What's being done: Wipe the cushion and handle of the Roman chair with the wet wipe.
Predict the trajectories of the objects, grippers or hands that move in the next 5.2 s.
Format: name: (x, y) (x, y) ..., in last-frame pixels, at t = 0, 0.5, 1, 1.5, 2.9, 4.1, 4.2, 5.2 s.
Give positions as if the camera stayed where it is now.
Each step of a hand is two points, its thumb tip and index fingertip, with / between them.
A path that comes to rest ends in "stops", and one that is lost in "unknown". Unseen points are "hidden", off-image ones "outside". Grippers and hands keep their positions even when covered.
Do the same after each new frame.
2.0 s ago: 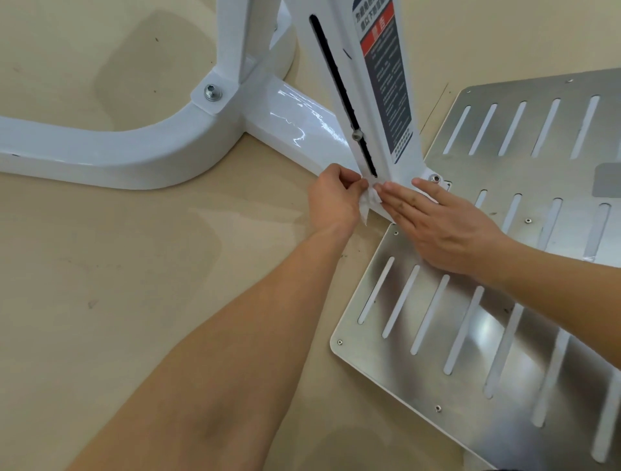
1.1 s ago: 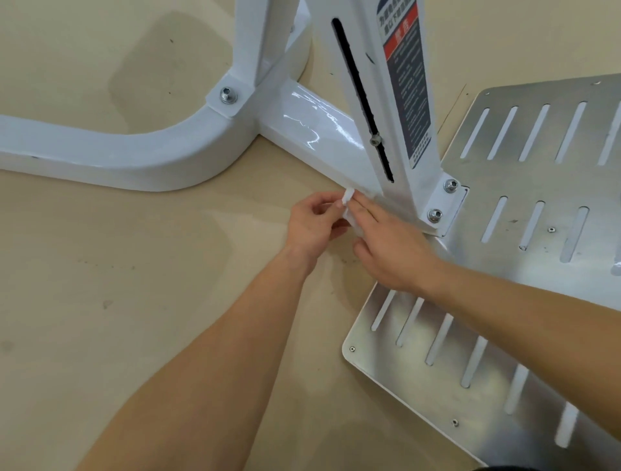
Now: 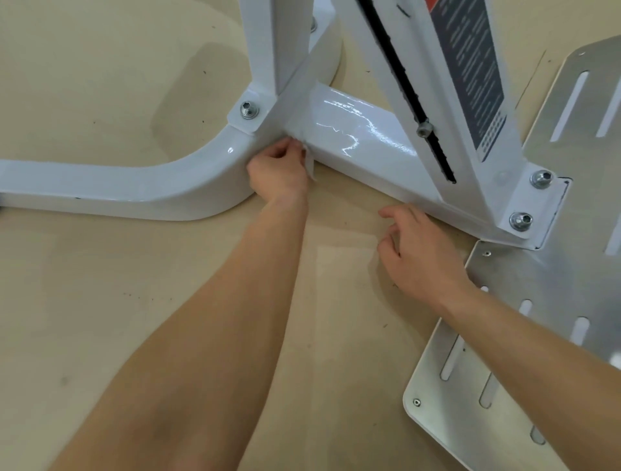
white wet wipe: (308, 158) (356, 180) (426, 217) (415, 212) (214, 160) (181, 181) (178, 180) (27, 108)
left hand: (301, 147)/(301, 144) (343, 171)/(346, 168) (413, 204)/(414, 203) (405, 199)/(402, 197) (185, 184)/(194, 167) (159, 211)/(161, 165) (155, 210)/(160, 169) outside
right hand: (388, 234)/(380, 210) (430, 265)/(427, 239) (490, 310)/(489, 277) (499, 312)/(491, 295) (238, 185)/(229, 154) (221, 184)/(190, 169) (220, 177)/(197, 174) (30, 49)/(48, 73)

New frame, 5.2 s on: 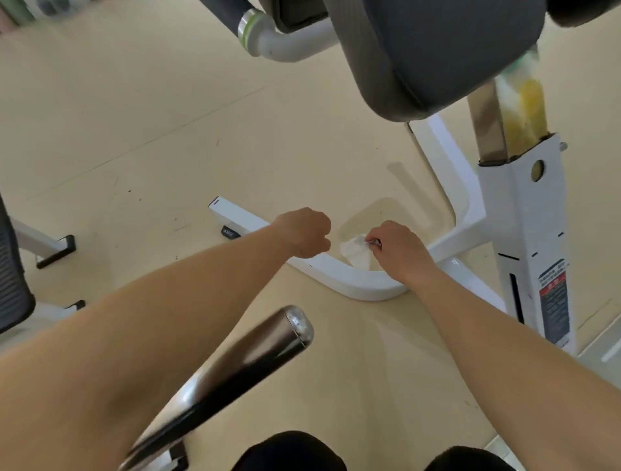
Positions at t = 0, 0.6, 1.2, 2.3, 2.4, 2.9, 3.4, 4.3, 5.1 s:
white wet wipe: (356, 252) (350, 278) (322, 268) (238, 218) (231, 215) (231, 215) (224, 211) (219, 215) (263, 237)
left hand: (325, 237)/(320, 232) (339, 280)/(346, 263) (307, 290)/(314, 262) (228, 231)/(231, 212) (222, 228)/(224, 208) (224, 230)/(225, 210) (229, 229)/(223, 211) (214, 214)/(227, 211) (264, 251)/(262, 242)
right hand: (375, 239)/(368, 241) (367, 290)/(358, 282) (337, 300)/(331, 264) (255, 241)/(242, 217) (248, 237)/(235, 214) (248, 238)/(235, 213) (236, 226)/(225, 208) (232, 219)/(219, 206) (279, 244)/(263, 228)

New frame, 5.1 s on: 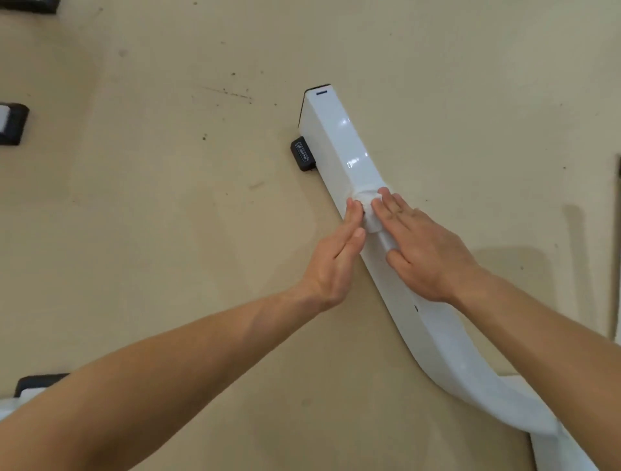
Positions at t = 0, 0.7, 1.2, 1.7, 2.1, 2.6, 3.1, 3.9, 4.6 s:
white wet wipe: (370, 209) (413, 293) (411, 291) (437, 345) (437, 317) (456, 339) (471, 383) (503, 424) (469, 358)
left hand: (359, 233)/(356, 209) (399, 332)/(399, 295) (400, 331)/(393, 288) (409, 378)/(418, 327) (387, 318)/(414, 304) (425, 327)/(432, 322) (456, 376)/(472, 356) (520, 422)/(533, 394) (442, 344)/(453, 319)
right hand: (392, 241)/(379, 194) (431, 327)/(423, 281) (428, 325)/(427, 278) (448, 377)/(451, 341) (425, 333)/(457, 310) (442, 355)/(456, 340) (468, 391)/(482, 369) (533, 428)/(539, 414) (480, 396)/(482, 361)

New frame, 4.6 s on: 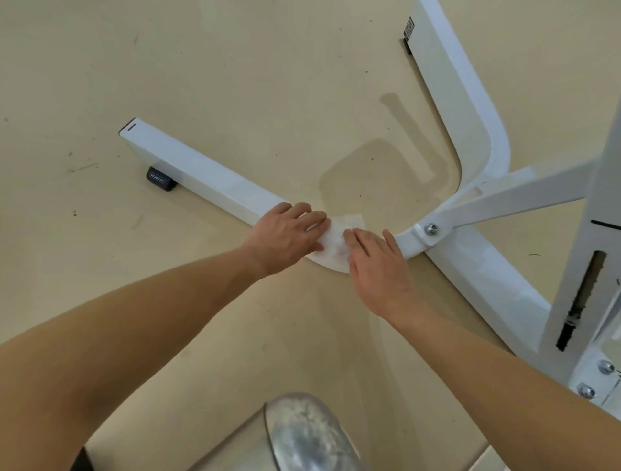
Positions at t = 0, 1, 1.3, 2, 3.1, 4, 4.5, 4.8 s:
white wet wipe: (339, 238) (205, 168) (257, 196) (299, 213) (155, 130) (150, 195) hidden hidden
left hand: (316, 241)/(316, 221) (191, 154)/(201, 155) (249, 190)/(257, 187) (283, 207)/(284, 206) (132, 121)/(150, 122) (106, 182)/(112, 169) unknown
right hand: (354, 256)/(351, 235) (226, 183)/(221, 162) (278, 212)/(269, 183) (303, 245)/(305, 215) (154, 148)/(154, 126) (191, 173)/(176, 181) unknown

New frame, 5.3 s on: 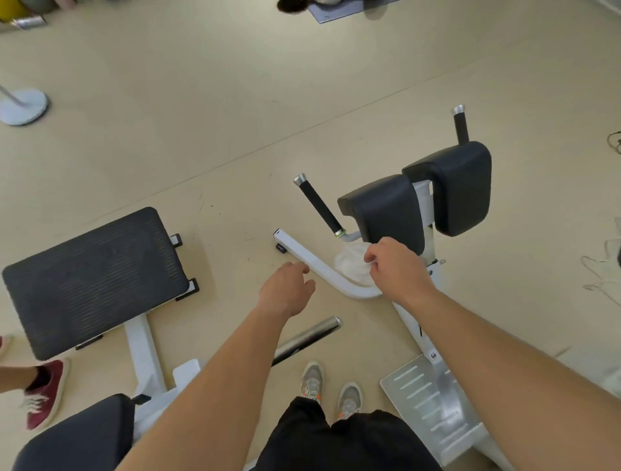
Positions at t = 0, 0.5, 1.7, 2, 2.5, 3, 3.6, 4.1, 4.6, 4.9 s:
white wet wipe: (353, 263) (397, 224) (367, 141) (333, 122) (319, 141) (310, 182) (311, 191) (331, 214) (317, 196) (311, 181)
left hand: (309, 277)/(305, 265) (352, 241)/(346, 231) (337, 146)/(334, 144) (309, 129)/(313, 128) (303, 145)/(316, 136) (310, 178)/(311, 182) (288, 178)/(296, 180) (298, 176)/(305, 179) (293, 177)/(302, 177) (285, 170)/(295, 168)
right hand: (375, 260)/(366, 256) (417, 219)/(408, 217) (386, 128)/(375, 132) (357, 116)/(348, 115) (339, 139)/(334, 136) (319, 178)/(323, 170) (311, 196)/(315, 193) (329, 225)/(334, 220) (313, 203)/(320, 200) (304, 187)/(306, 180)

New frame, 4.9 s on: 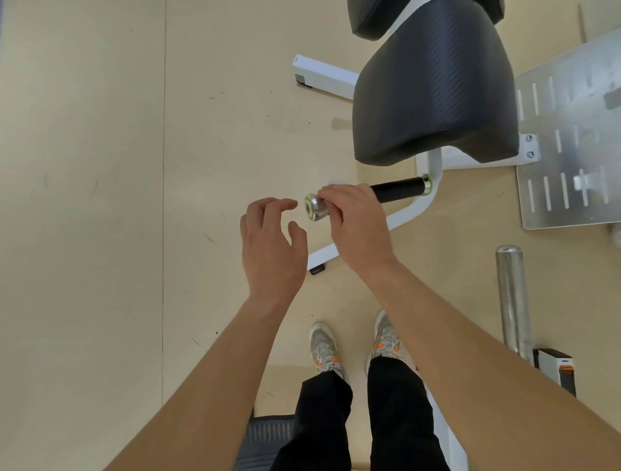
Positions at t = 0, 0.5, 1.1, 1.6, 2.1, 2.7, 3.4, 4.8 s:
white wet wipe: (330, 187) (401, 185) (343, 229) (341, 227) (357, 207) (422, 193) (332, 190) (363, 196)
left hand: (287, 226)/(292, 205) (307, 225)/(311, 204) (316, 246)/(310, 233) (338, 232)/(336, 234) (357, 210)/(361, 217) (422, 194)/(425, 202) (316, 185)/(327, 173) (356, 177)/(359, 187)
right hand: (334, 205)/(323, 196) (411, 189)/(404, 184) (346, 235)/(332, 216) (350, 231)/(353, 231) (375, 204)/(378, 204) (441, 186)/(444, 188) (350, 193)/(340, 184) (389, 207)/(373, 187)

